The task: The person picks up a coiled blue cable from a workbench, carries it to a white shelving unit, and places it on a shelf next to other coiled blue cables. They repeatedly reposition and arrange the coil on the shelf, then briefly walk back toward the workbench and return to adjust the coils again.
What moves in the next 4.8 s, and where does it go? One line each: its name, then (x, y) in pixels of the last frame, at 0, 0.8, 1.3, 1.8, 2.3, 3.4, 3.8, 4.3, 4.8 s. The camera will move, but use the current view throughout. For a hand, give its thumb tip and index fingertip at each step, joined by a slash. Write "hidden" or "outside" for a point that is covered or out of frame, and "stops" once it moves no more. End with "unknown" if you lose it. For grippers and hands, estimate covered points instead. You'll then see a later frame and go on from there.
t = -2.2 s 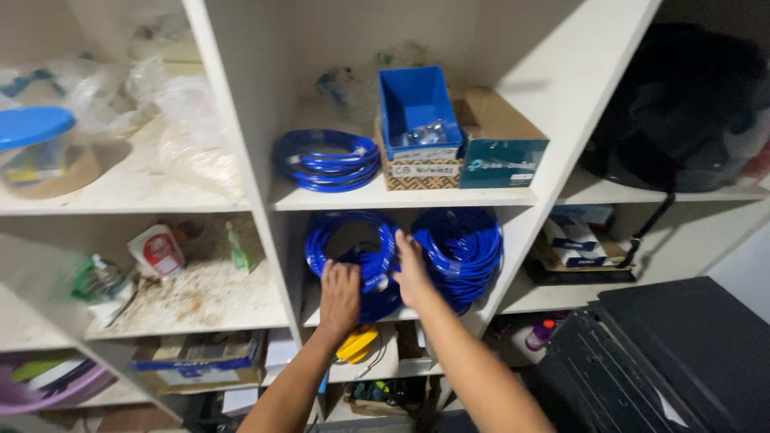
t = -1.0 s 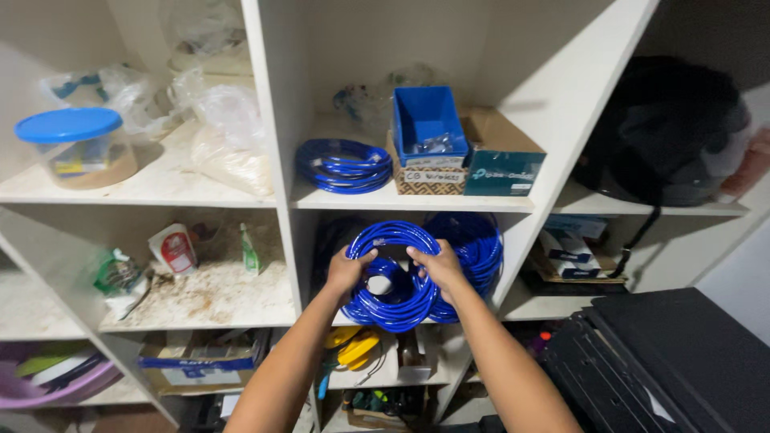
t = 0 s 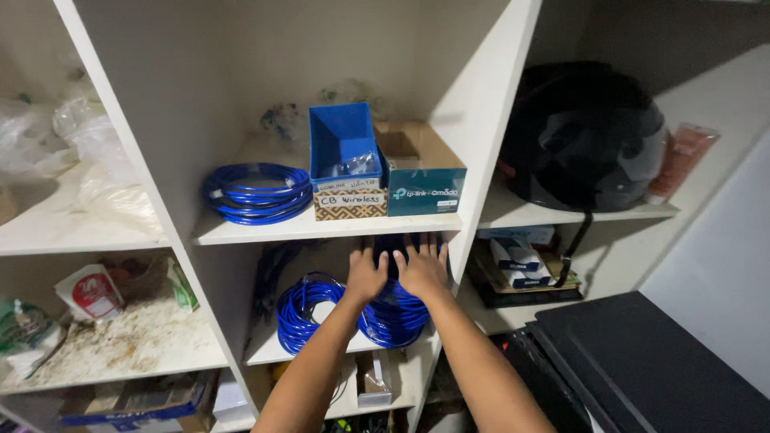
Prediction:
coiled blue cable: (313, 313) (310, 314) (304, 313) (295, 295) (292, 329) (320, 297) (373, 284) (398, 266) (391, 270)
left hand: (384, 253)/(368, 232) (320, 307)/(315, 286) (292, 353)/(293, 338) (303, 299)/(305, 305) (288, 305)/(286, 307) (306, 273)/(301, 279) (351, 253)/(348, 259) (372, 229)/(367, 241) (371, 248)/(362, 254)
right hand: (396, 255)/(409, 233) (401, 254)/(408, 250) (335, 346)/(325, 314) (307, 312)/(312, 297) (312, 304)/(334, 258) (349, 292)/(365, 264) (396, 263)/(418, 245) (439, 265)/(454, 256) (397, 251)/(416, 234)

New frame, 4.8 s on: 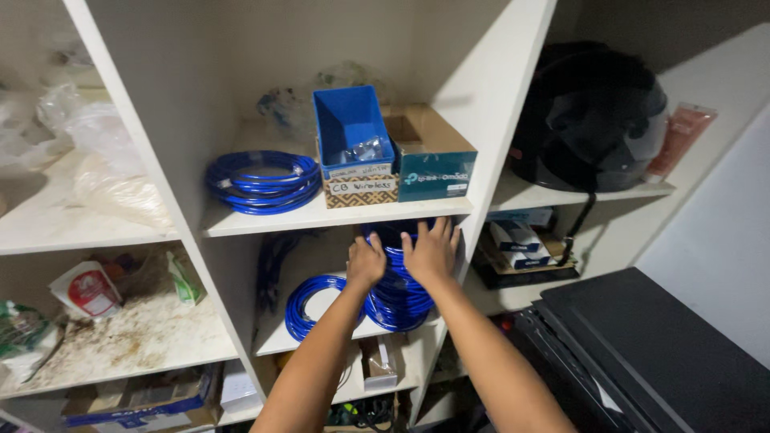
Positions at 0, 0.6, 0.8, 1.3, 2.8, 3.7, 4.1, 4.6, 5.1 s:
coiled blue cable: (319, 308) (319, 308) (319, 308) (319, 308) (297, 315) (199, 389) outside outside outside
left hand: (375, 231)/(364, 238) (381, 235)/(370, 244) (380, 236)/(367, 242) (393, 251)/(370, 227) (296, 350)/(268, 306) (165, 377)/(128, 358) outside outside outside
right hand: (402, 234)/(421, 216) (398, 237)/(413, 231) (398, 235)/(412, 223) (404, 231)/(420, 215) (318, 324)/(322, 307) (201, 350)/(203, 331) (55, 411)/(65, 376) outside outside

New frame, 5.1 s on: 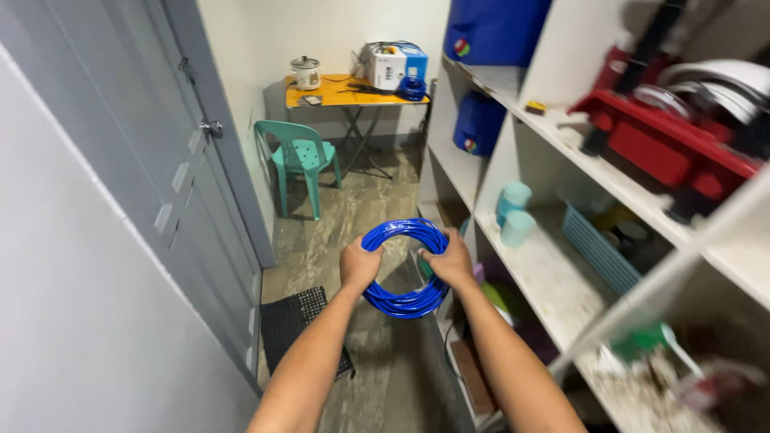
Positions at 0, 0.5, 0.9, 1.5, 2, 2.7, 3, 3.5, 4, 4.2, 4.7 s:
coiled blue cable: (405, 268) (385, 221) (359, 163) (367, 136) (376, 118) (394, 94) (402, 98) (416, 102) (415, 108) stops
left hand: (381, 247)/(374, 245) (377, 198)/(367, 195) (351, 156)/(357, 155) (342, 109)/(351, 124) (361, 94)/(365, 104) (387, 90)/(384, 94) (395, 93)/(393, 98) (408, 101)/(408, 103) (413, 110)/(407, 99) (407, 120)/(413, 105) (405, 125)/(408, 117)
right hand: (422, 247)/(437, 232) (388, 207)/(394, 209) (365, 170)/(372, 163) (378, 148)/(394, 145) (389, 121)/(392, 121) (402, 95)/(404, 100) (411, 101)/(413, 105) (424, 104)/(433, 108) (418, 113)/(436, 109) (412, 117)/(433, 108) (411, 122)/(430, 113)

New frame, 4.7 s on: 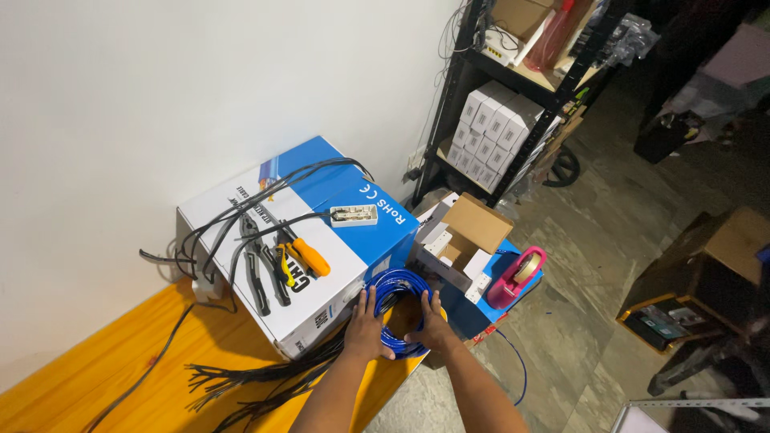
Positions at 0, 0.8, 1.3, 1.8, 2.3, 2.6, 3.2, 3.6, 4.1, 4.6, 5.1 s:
coiled blue cable: (401, 313) (443, 262) (413, 309) (403, 307) (400, 309) (399, 308) (415, 311) (415, 311) (415, 311) hidden hidden
left hand: (393, 357)/(378, 310) (427, 256)/(428, 248) (400, 301)/(393, 294) (396, 328)/(372, 277) (392, 336)/(369, 283) (389, 335)/(367, 282) (443, 322)/(453, 300) (543, 354)/(562, 334) outside outside unknown
right hand: (402, 342)/(425, 284) (460, 269)/(433, 269) (432, 295)/(435, 295) (409, 320)/(444, 277) (405, 329)/(439, 284) (401, 327)/(438, 282) (442, 320)/(461, 277) (540, 362)/(561, 327) outside outside unknown

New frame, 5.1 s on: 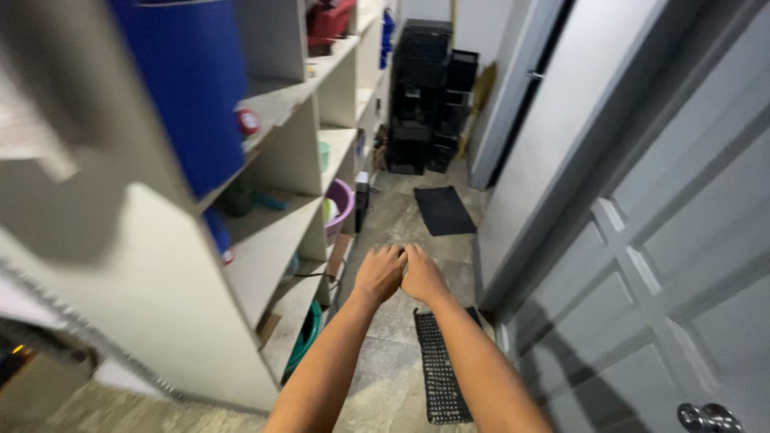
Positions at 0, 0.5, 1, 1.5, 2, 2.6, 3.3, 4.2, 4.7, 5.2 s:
coiled blue cable: hidden hidden (384, 21) (384, 21) (384, 21) (384, 21) (384, 21) (370, 32) (374, 29) (379, 46)
left hand: (400, 268)/(404, 258) (431, 213)/(429, 215) (452, 171)/(455, 155) (463, 152)/(467, 138) (449, 121)/(455, 112) (441, 98)/(441, 97) (401, 64)/(397, 58) (342, 39)/(329, 40) (345, 43)/(344, 46) (356, 55)/(354, 54)
right hand: (405, 269)/(404, 247) (436, 211)/(434, 207) (452, 172)/(454, 166) (464, 156)/(468, 139) (454, 121)/(456, 116) (445, 96)/(448, 101) (405, 70)/(403, 70) (363, 42)/(363, 42) (368, 33)/(367, 20) (361, 39)/(352, 42)

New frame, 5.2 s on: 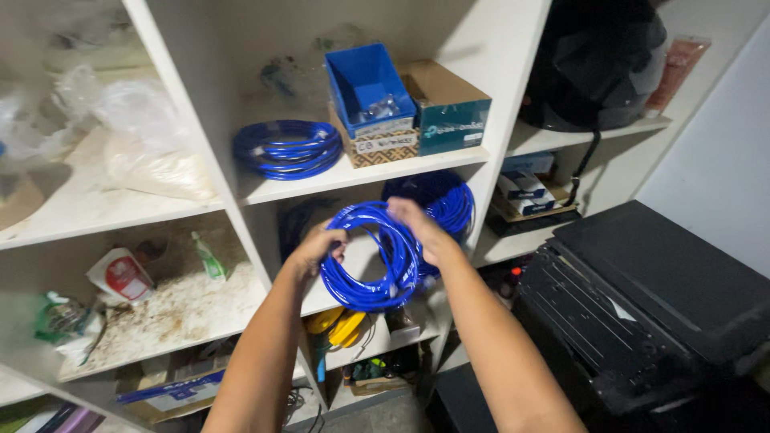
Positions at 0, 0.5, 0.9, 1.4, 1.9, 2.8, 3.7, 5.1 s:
coiled blue cable: (433, 202) (433, 202) (433, 202) (433, 202) (433, 202) (433, 202) (433, 202) (403, 218)
coiled blue cable: (371, 256) (359, 253) (344, 256) (354, 255) (356, 246) (350, 264) (346, 277) (343, 275)
left hand: (344, 239)/(344, 234) (342, 217)/(323, 213) (343, 220)/(344, 228) (329, 239)/(333, 244) (339, 248)/(336, 249) (342, 264)/(314, 282) (355, 309)/(340, 272) (377, 215)/(374, 222)
right hand: (396, 211)/(393, 204) (360, 245)/(365, 230) (354, 255)/(355, 229) (374, 253)/(379, 241) (379, 230)/(390, 221) (366, 266)/(366, 267) (348, 286)/(355, 268) (399, 249)/(395, 238)

